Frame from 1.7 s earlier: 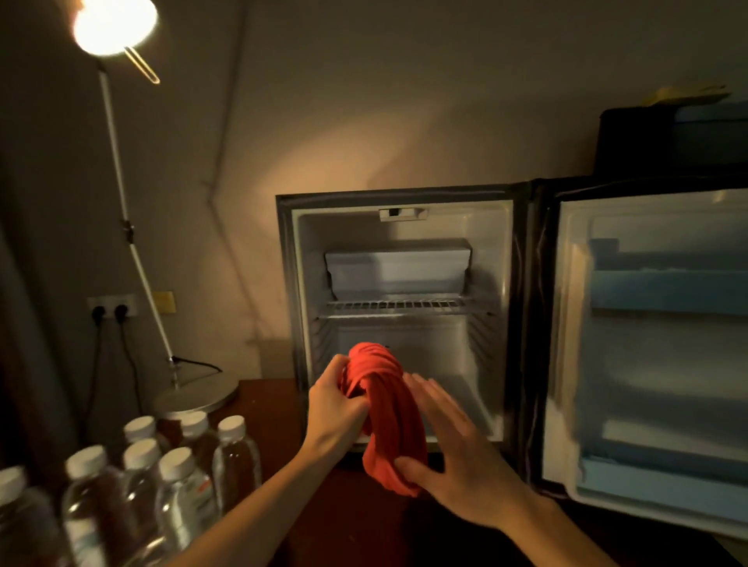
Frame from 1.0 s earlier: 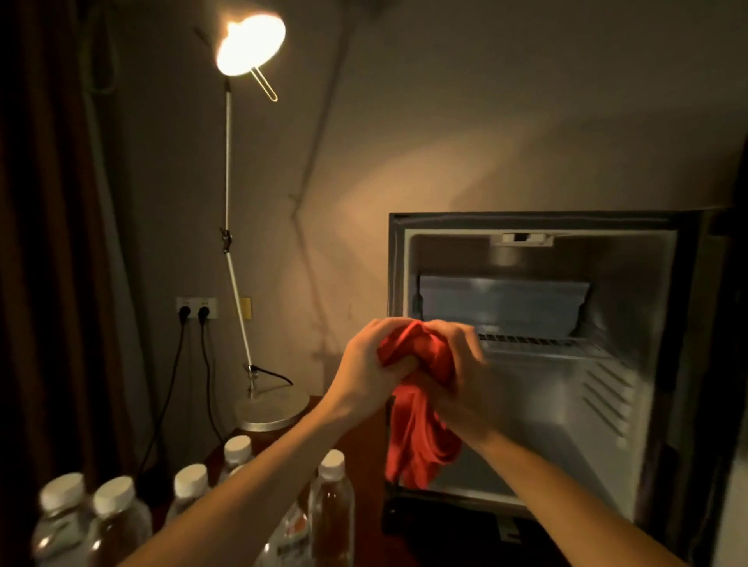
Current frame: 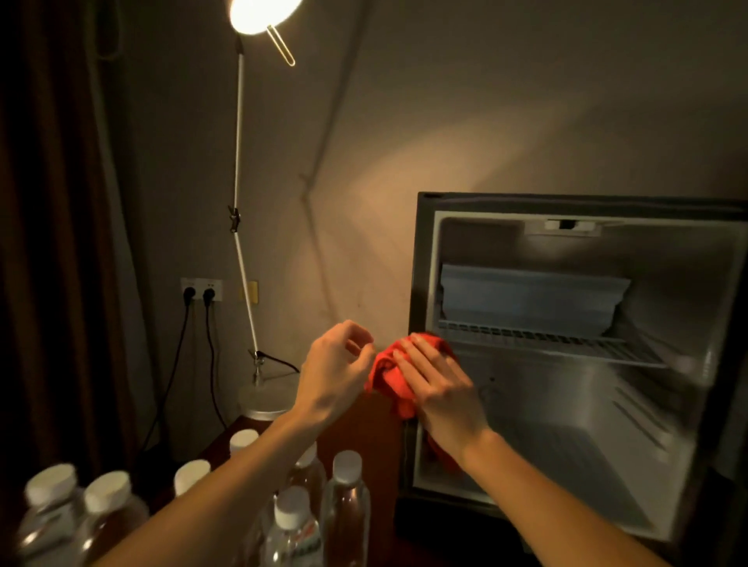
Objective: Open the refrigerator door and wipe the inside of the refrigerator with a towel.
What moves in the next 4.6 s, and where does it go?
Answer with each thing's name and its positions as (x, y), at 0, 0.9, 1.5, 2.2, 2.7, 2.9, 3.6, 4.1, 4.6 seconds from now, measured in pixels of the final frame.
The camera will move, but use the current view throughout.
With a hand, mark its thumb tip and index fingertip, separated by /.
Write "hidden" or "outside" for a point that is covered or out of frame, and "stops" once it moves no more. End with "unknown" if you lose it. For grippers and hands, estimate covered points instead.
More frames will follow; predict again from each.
red towel: (400, 376) (417, 458) (403, 450) (476, 495) (503, 510) (507, 514) (613, 554) outside outside
left hand: (372, 345)/(372, 347) (389, 375)/(385, 377) (427, 378)/(422, 379) (450, 479)/(442, 482) (422, 472)/(423, 472) (447, 466)/(442, 468) (513, 513)/(506, 517) (467, 543)/(465, 530) outside/(581, 564)
right hand: (414, 384)/(397, 354) (414, 494)/(393, 465) (409, 456)/(397, 440) (504, 548)/(510, 552) (436, 531)/(417, 515) (442, 528)/(418, 496) outside (482, 544)/(473, 494) outside

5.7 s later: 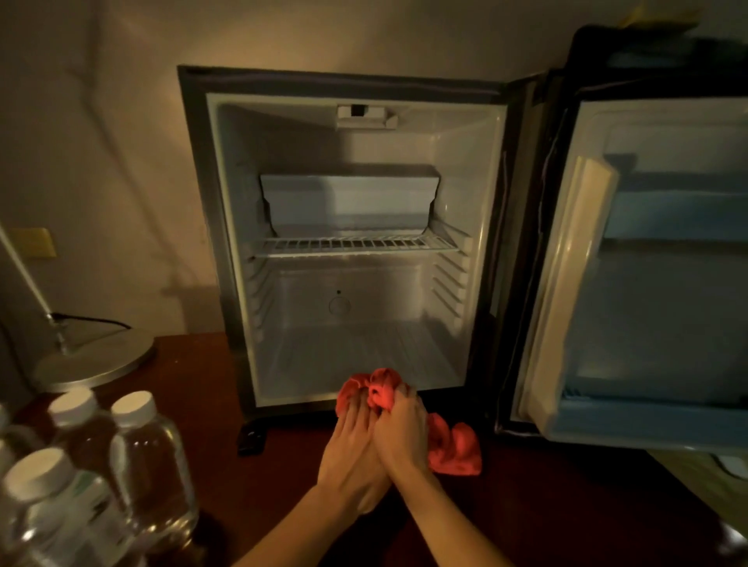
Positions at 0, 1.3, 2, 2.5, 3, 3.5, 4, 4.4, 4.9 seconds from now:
red towel: (411, 415) (281, 303) (228, 174) (340, 168) (466, 182) (477, 196) (460, 242) (452, 321) (460, 349)
left hand: (395, 448)/(386, 399) (306, 352)/(276, 291) (223, 177)/(173, 100) (343, 145)/(315, 63) (465, 158)/(456, 80) (490, 146)/(496, 76) (478, 229)/(505, 159) (478, 308)/(491, 254) (471, 381)/(471, 336)
right hand: (380, 411)/(391, 395) (281, 294)/(281, 260) (203, 127)/(182, 73) (344, 108)/(339, 68) (477, 133)/(478, 108) (491, 147)/(512, 77) (477, 237)/(503, 172) (461, 319)/(489, 265) (440, 398)/(466, 337)

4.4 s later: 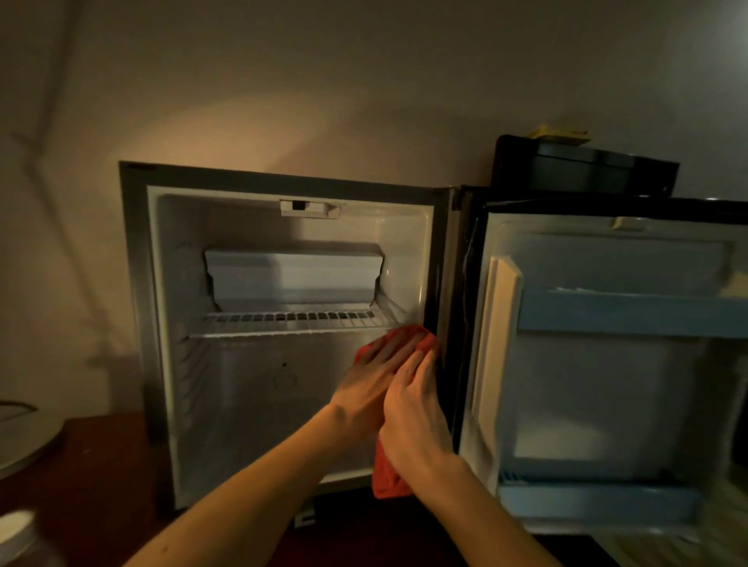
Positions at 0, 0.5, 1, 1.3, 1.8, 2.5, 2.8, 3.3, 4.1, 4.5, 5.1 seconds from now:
red towel: (392, 403) (402, 431) (366, 433) (370, 426) (385, 361) (385, 396) (382, 413) (354, 302) (186, 438) (267, 466) (448, 411)
left hand: (416, 388)/(427, 336) (412, 467)/(413, 415) (362, 431)/(378, 393) (369, 406)/(377, 360) (376, 333)/(389, 307) (327, 404)/(338, 393) (323, 412)/(328, 399) (287, 364)/(291, 341) (182, 404)/(187, 387) (288, 427)/(286, 387) (370, 385)/(385, 360)
right hand: (400, 400)/(424, 347) (381, 487)/(407, 418) (369, 440)/(390, 390) (349, 436)/(384, 380) (409, 304)/(438, 261) (408, 354)/(424, 303) (403, 363)/(427, 321) (358, 249)/(367, 206) (203, 348)/(196, 340) (270, 364)/(250, 346) (475, 330)/(472, 292)

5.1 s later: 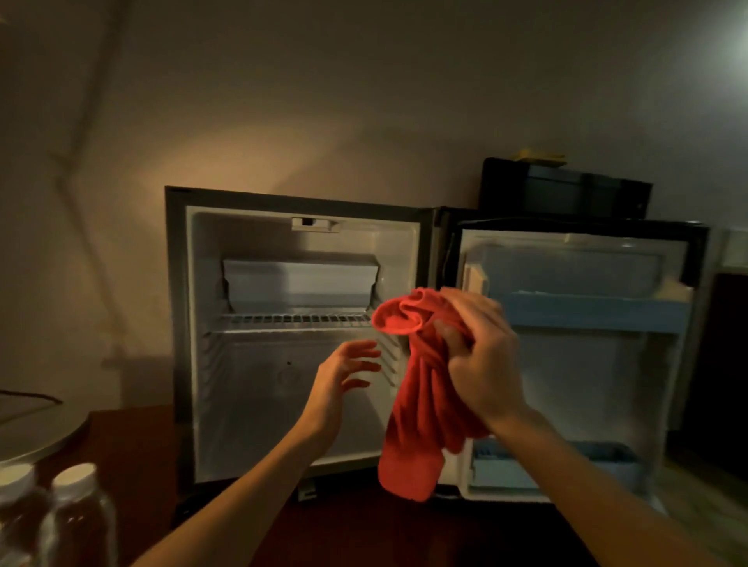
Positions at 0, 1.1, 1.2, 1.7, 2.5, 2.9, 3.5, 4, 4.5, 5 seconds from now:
red towel: (425, 386) (424, 419) (421, 437) (415, 506) (428, 543) (408, 509) outside outside outside outside
mini refrigerator door: (573, 357) (573, 357) (573, 357) (573, 357) (573, 357) (573, 357) (573, 357) (561, 355) (553, 349) (552, 346)
left hand: (364, 368)/(377, 349) (366, 384)/(377, 383) (366, 386)/(375, 385) (400, 447)/(396, 435) (395, 515)/(386, 487) (348, 517)/(340, 485) (405, 522)/(394, 490) (453, 478)/(492, 456) (440, 451)/(485, 442) (449, 444)/(481, 438)
right hand: (447, 322)/(445, 292) (421, 405)/(436, 341) (416, 431)/(434, 365) (425, 514)/(429, 454) (439, 500)/(431, 469) (414, 515)/(425, 465) (480, 533)/(479, 526) (495, 546)/(477, 507) (421, 532)/(439, 495) outside/(440, 530)

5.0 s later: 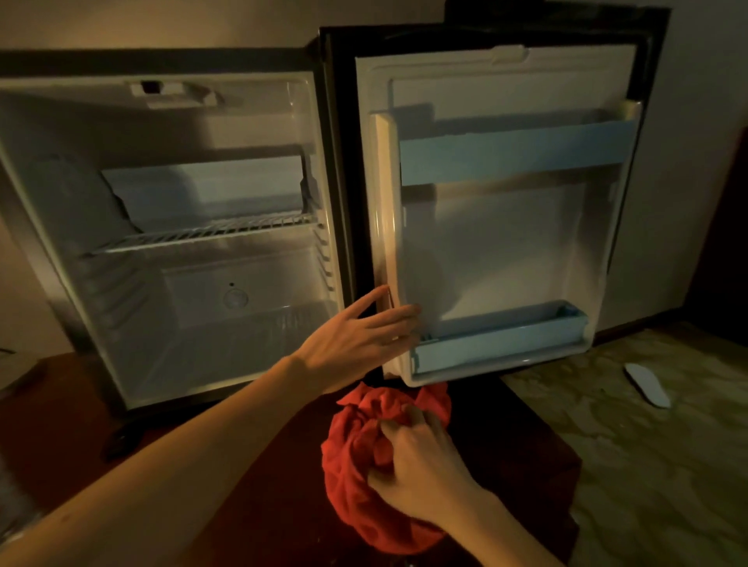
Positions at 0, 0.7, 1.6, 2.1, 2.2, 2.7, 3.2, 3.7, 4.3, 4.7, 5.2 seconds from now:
red towel: (374, 462) (369, 436) (495, 423) (451, 426) (458, 425) (486, 424) (629, 440) (687, 321) (632, 428) (698, 303) outside
mini refrigerator door: (491, 210) (506, 213) (495, 219) (477, 216) (472, 218) (478, 217) (480, 225) (481, 226) (476, 227) (481, 235) (484, 242)
left hand: (377, 340)/(416, 329) (363, 351)/(408, 341) (391, 374)/(410, 341) (447, 365)/(459, 345) (448, 354)/(457, 341) (440, 362)/(458, 342) (444, 380)/(455, 354) (516, 361)/(501, 345) (480, 365)/(491, 362) (509, 387)/(510, 391) (535, 354)/(533, 351)
right hand: (365, 470)/(375, 425) (386, 431)/(382, 414) (509, 401)/(513, 388) (437, 420)/(446, 391) (450, 410)/(452, 375) (500, 418)/(488, 390) (649, 427)/(640, 411) (705, 286)/(698, 260) (639, 462)/(623, 409) (707, 275)/(712, 230) outside

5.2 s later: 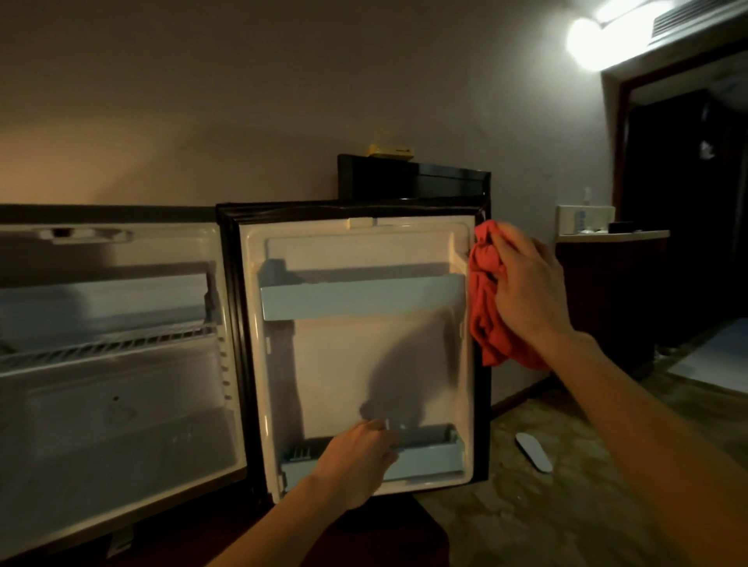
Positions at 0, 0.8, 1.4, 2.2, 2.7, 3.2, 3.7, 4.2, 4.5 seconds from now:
red towel: (493, 295) (495, 279) (483, 330) (492, 370) (456, 251) (324, 255) (312, 253) (443, 261) (479, 265)
mini refrigerator door: (360, 351) (357, 348) (360, 351) (356, 352) (357, 354) (344, 347) (345, 344) (350, 352) (351, 351)
left hand: (398, 445)/(399, 442) (362, 296)/(362, 265) (349, 284)/(352, 278) (345, 289)/(348, 280) (329, 305)/(325, 289) (289, 320)/(307, 291) (290, 326)/(301, 286) (315, 318)/(301, 288) (311, 316)/(300, 286)
right hand: (491, 267)/(493, 227) (499, 240)/(488, 202) (482, 306)/(468, 284) (504, 352)/(478, 331) (447, 212)/(446, 211) (267, 245)/(256, 223) (262, 227)/(264, 221) (442, 224)/(437, 226) (477, 223)/(478, 240)

